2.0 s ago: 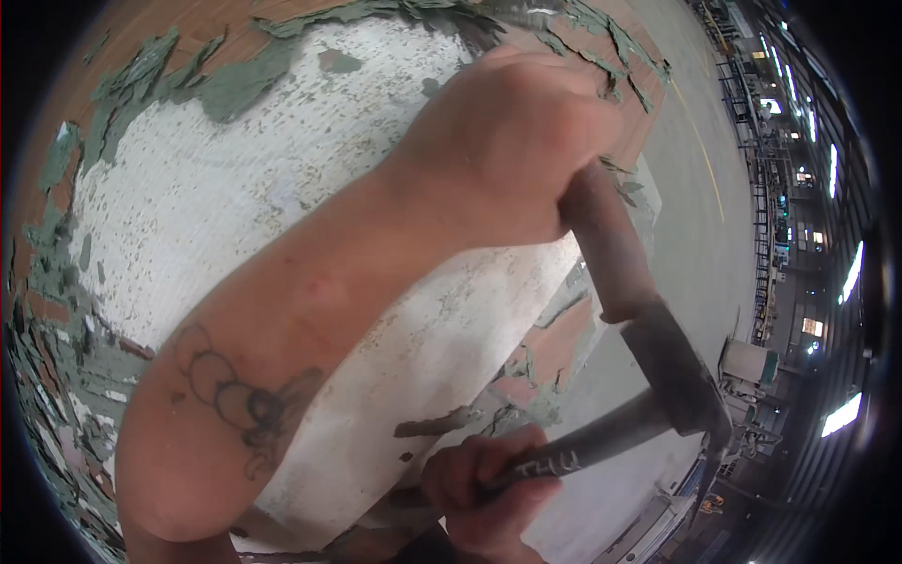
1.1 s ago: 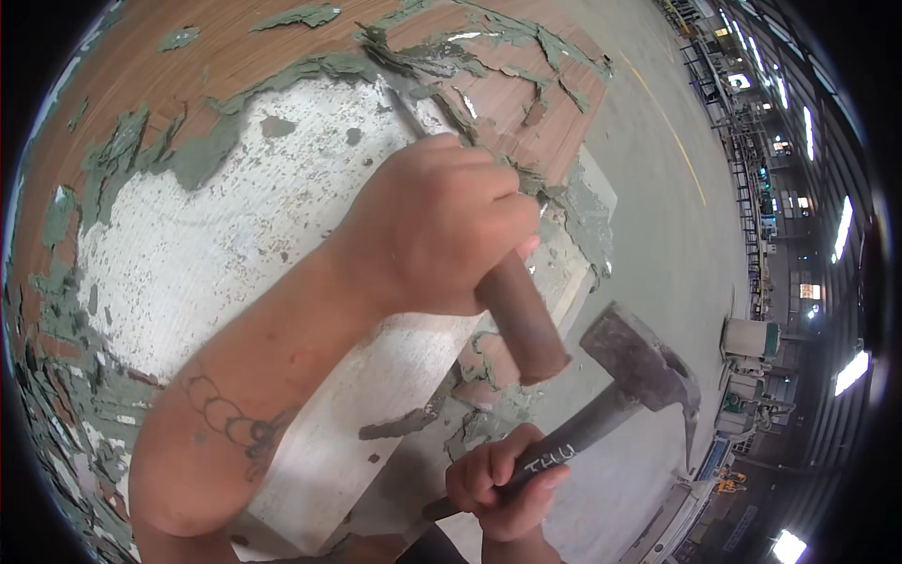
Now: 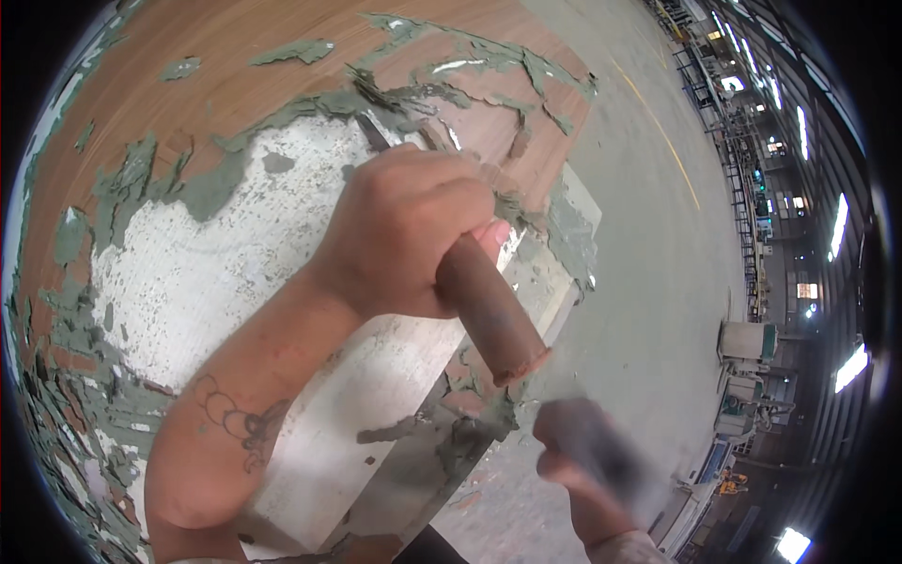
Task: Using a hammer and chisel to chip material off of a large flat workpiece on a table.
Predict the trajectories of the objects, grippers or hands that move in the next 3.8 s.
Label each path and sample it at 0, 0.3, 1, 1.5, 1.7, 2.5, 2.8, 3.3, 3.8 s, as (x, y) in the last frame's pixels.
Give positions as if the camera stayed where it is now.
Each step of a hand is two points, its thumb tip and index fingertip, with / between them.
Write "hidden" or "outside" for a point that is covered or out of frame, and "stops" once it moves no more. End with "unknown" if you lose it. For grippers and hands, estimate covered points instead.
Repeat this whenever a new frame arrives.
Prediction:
claw hammer with dark handle: (603, 454) (623, 461) (532, 453) (505, 396) (553, 429) (500, 336) (552, 378) (520, 316) (547, 355)
chisel with brown handle: (462, 268) (451, 253) (390, 229) (375, 218) (369, 221) (375, 210) (378, 205) (378, 209) (386, 209)
left hand: (492, 228)/(455, 228) (482, 219)/(444, 219) (423, 207)/(395, 198) (415, 199)/(386, 190) (412, 200)/(382, 190) (407, 198)/(386, 186) (402, 192)/(382, 181) (395, 187)/(380, 177) (405, 186)/(389, 174)
right hand: (520, 455)/(542, 442) (511, 460)/(523, 439) (526, 486)/(514, 493) (531, 433)/(538, 392) (535, 440)/(556, 370) (511, 378)/(549, 317) (520, 394)/(552, 326) (526, 349)/(562, 291) (539, 377)/(568, 304)

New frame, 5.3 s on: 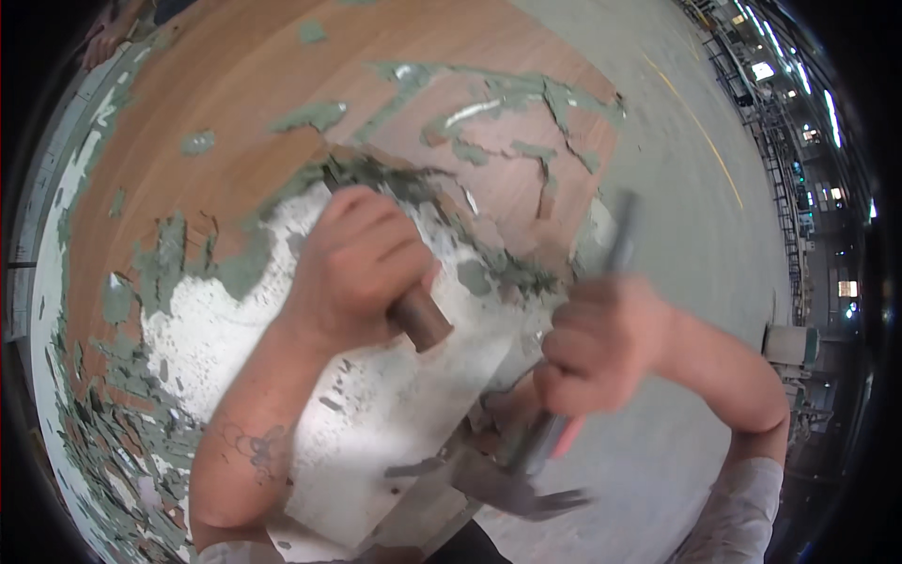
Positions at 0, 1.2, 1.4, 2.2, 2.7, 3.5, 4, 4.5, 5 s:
claw hammer with dark handle: (557, 409) (590, 477) (594, 511) (514, 497) (365, 409) (445, 509) (500, 483) (476, 444) (547, 488)
chisel with brown handle: (402, 296) (382, 290) (368, 284) (359, 249) (336, 223) (349, 290) (341, 285) (344, 273) (330, 225)
left hand: (404, 270)/(398, 262) (392, 248)/(371, 258) (386, 245)/(360, 260) (385, 219)/(365, 231) (367, 205)/(346, 209) (388, 254)/(360, 266) (362, 255)/(342, 255) (353, 241)/(339, 231) (341, 195)/(332, 186)
right hand: (521, 387)/(566, 331) (591, 499)/(561, 485) (613, 527)/(550, 519) (535, 485)/(465, 484) (397, 402)/(348, 436) (460, 527)/(473, 494) (470, 474)/(505, 417) (465, 431)/(513, 383) (544, 505)/(552, 500)

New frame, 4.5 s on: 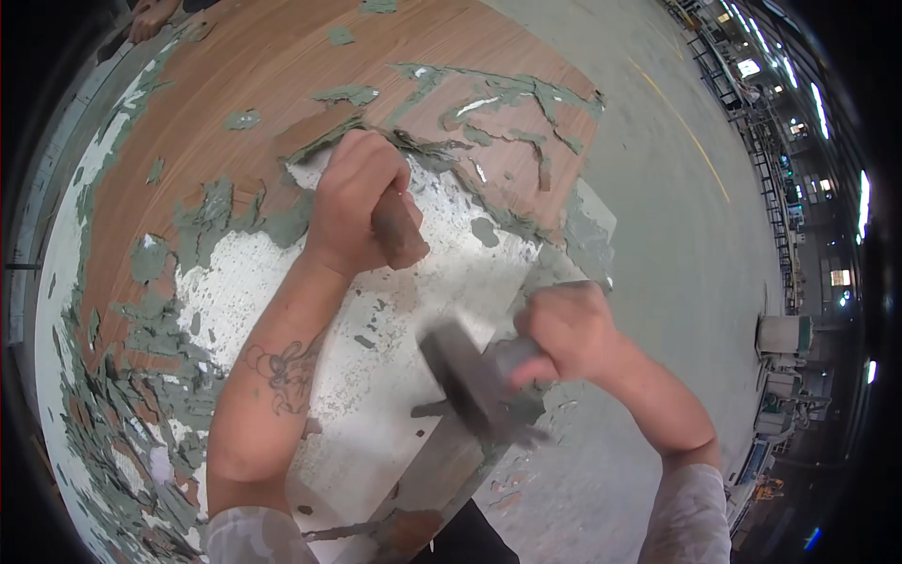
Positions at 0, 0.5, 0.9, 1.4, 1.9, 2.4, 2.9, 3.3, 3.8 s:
claw hammer with dark handle: (500, 369) (557, 451) (602, 563) (625, 497) (639, 430) (625, 338) (615, 430) (592, 441) (610, 424)
chisel with brown handle: (390, 219) (382, 179) (208, 34) (350, 123) (295, 324) (398, 549) (348, 266) (420, 296) (367, 266)
left hand: (397, 195)/(391, 182) (390, 158)/(387, 148) (244, 15)/(241, 22) (348, 142)/(350, 116) (304, 353)/(282, 339) (431, 536)/(426, 526) (378, 292)/(395, 270) (454, 312)/(464, 299) (376, 244)/(373, 236)
right hand: (491, 356)/(528, 314) (557, 468)/(564, 463) outside/(588, 563) (598, 512)/(591, 518) (638, 422)/(626, 441) (626, 322)/(618, 339) (615, 411)/(610, 433) (587, 433)/(583, 451) (601, 421)/(597, 438)

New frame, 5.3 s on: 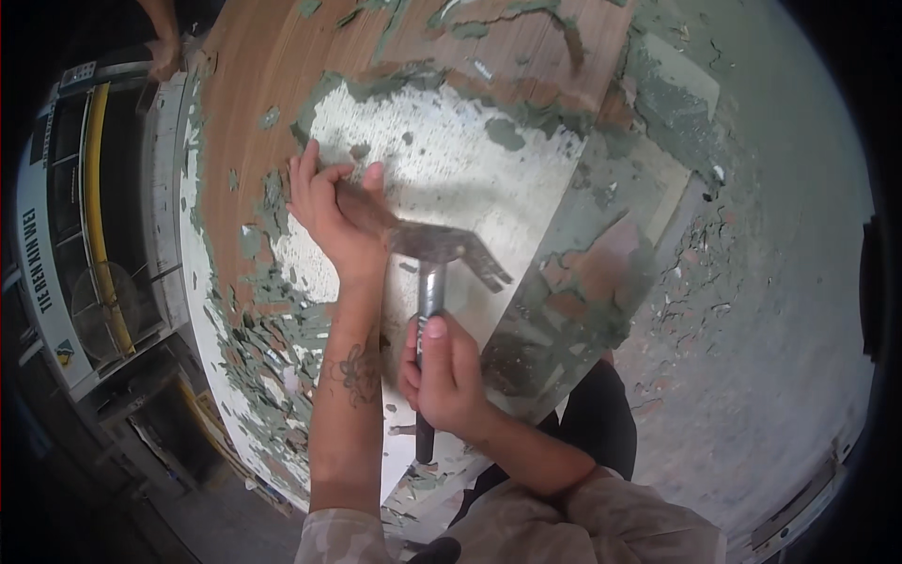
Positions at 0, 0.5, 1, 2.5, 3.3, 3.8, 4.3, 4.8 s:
claw hammer with dark handle: (430, 313) (445, 312) (448, 309) (645, 280) (380, 124) (616, 339) (637, 321) outside
chisel with brown handle: (352, 202) (349, 201) (347, 200) (432, 477) (527, 495) (506, 465) (510, 491) (268, 554)
left hand: (370, 186)/(349, 169) (375, 197)/(340, 162) (359, 172)/(333, 157) (440, 467)/(445, 478) (523, 483)/(523, 482) (515, 456)/(519, 464) (517, 490)/(512, 486) outside/(263, 560)
right hand: (441, 328)/(416, 347) (437, 317)/(414, 341) (433, 311)/(407, 337) (585, 245)/(590, 252) (332, 128)/(342, 121) (578, 337)/(603, 337) (598, 319)/(613, 309) outside

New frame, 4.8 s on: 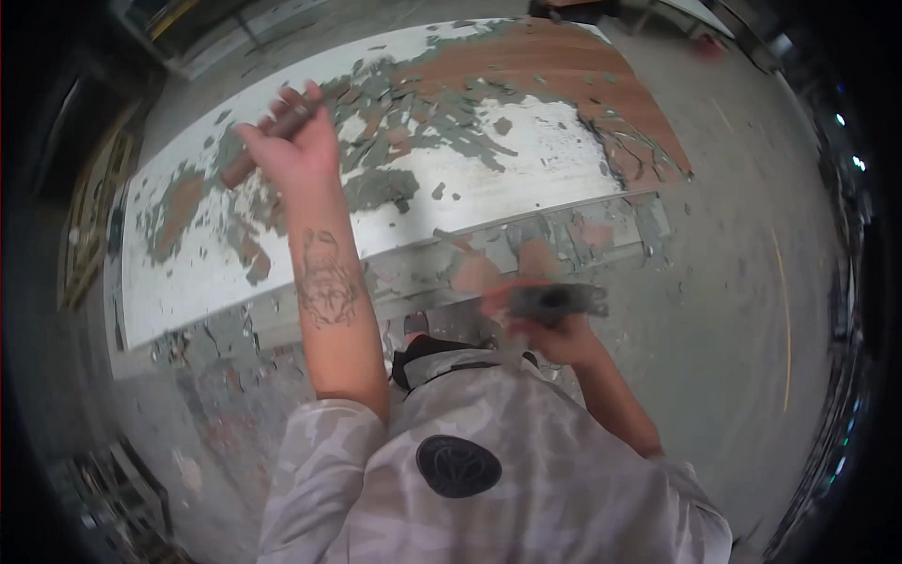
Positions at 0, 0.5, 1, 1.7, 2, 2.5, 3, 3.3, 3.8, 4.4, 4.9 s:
claw hammer with dark handle: (552, 303) (352, 309) (328, 274) (392, 301) (529, 281) (600, 286) (597, 305) (593, 263) (593, 243) (599, 169) (587, 172)
chisel with brown handle: (282, 130) (270, 117) (313, 131) (330, 149) (465, 174) (559, 160) (545, 147) (548, 142) (548, 142) (543, 142) (540, 147)
left hand: (239, 140)/(268, 125) (222, 135)/(244, 120) (271, 127)/(288, 127) (308, 134)/(326, 137) (476, 170)/(475, 165) (573, 174)/(568, 159) (562, 147)/(551, 143) (560, 143)/(550, 137) (558, 142)/(551, 137) (557, 144)/(548, 137) (546, 154)/(545, 143)
right hand: (512, 321)/(497, 294) (348, 332)/(325, 301) (315, 291)/(309, 260) (387, 313)/(380, 308) (507, 285)/(502, 277) (587, 278)/(584, 269) (586, 296)/(583, 302) (582, 256)/(578, 271) (588, 234)/(576, 250) (584, 174)/(585, 163) (585, 181)/(581, 171)

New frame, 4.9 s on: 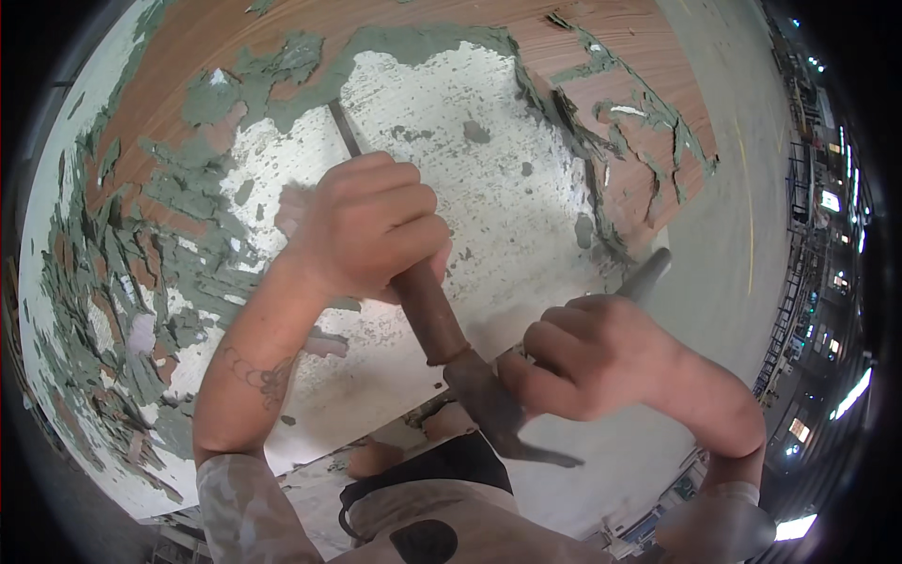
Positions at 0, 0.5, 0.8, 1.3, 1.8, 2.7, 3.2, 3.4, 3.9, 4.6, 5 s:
claw hammer with dark handle: (543, 360) (557, 343) (564, 338) (577, 348) (566, 377) (438, 378) (409, 371) (417, 364) (407, 367) (444, 416) (424, 380)
chisel with brown handle: (402, 254) (402, 243) (408, 241) (410, 244) (399, 242) (375, 205) (402, 205) (396, 203) (406, 195) (420, 189) (415, 183)
left hand: (424, 260)/(413, 251) (426, 244)/(410, 234) (428, 236)/(416, 229) (428, 238)/(419, 230) (413, 234)/(405, 226) (416, 192)/(398, 191) (412, 201)/(413, 198) (409, 203)/(411, 200) (410, 193)/(417, 192) (439, 179)/(427, 178) (444, 175)/(424, 172)
right hand: (535, 393)/(526, 385) (531, 374)/(528, 362) (541, 355)/(531, 355) (536, 366)/(551, 350) (535, 406)/(543, 370) (435, 468)/(377, 450) (378, 442)/(332, 435) (396, 441)/(344, 434) (383, 434)/(331, 418) (413, 432)/(361, 419) (391, 422)/(339, 411)

